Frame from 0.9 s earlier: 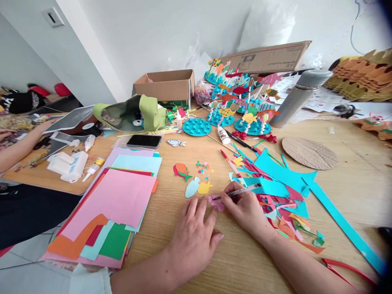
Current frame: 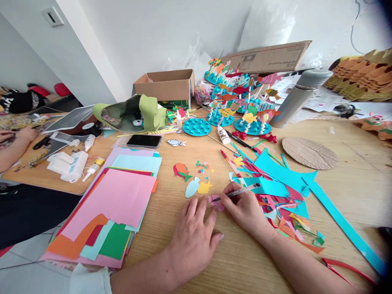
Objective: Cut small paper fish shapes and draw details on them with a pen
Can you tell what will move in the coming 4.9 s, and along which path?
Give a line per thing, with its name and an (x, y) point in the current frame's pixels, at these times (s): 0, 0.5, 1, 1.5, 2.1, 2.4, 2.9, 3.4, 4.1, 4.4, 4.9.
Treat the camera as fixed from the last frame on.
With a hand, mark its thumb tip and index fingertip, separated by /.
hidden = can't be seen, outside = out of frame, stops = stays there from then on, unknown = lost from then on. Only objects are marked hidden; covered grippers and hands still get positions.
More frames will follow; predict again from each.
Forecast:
clear pen with black tip: (235, 193) (236, 191) (237, 191) (236, 191) (236, 190) (246, 192) (235, 198) (237, 201) (249, 192) (243, 193) (239, 196)
right hand: (221, 195)/(225, 199) (221, 193)/(225, 198) (221, 192)/(225, 197) (220, 190)/(224, 197) (220, 190)/(223, 196) (229, 186)/(228, 186) (227, 190)/(223, 193) (228, 190)/(222, 188) (236, 185)/(225, 185) (221, 191)/(223, 194) (222, 196)/(223, 201)

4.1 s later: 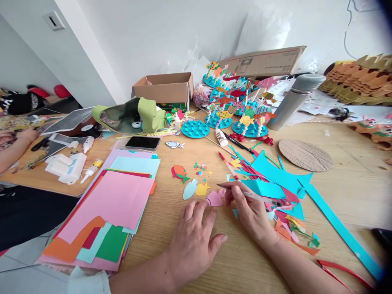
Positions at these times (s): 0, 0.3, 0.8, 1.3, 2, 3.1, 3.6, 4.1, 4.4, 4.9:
clear pen with black tip: (245, 194) (240, 195) (236, 198) (239, 197) (239, 200) (233, 199) (233, 200) (233, 200) (232, 200) (235, 199)
left hand: (226, 237)/(218, 210) (221, 236)/(216, 206) (220, 236)/(216, 208) (221, 236)/(217, 208) (219, 231)/(217, 204) stops
right hand: (233, 187)/(222, 187) (218, 192)/(221, 196) (219, 197)/(221, 203) (219, 197)/(223, 203) (219, 196)/(220, 200) (213, 199)/(216, 204) (213, 199)/(214, 204) (213, 198)/(215, 203) (213, 199)/(215, 204) (214, 196)/(220, 203)

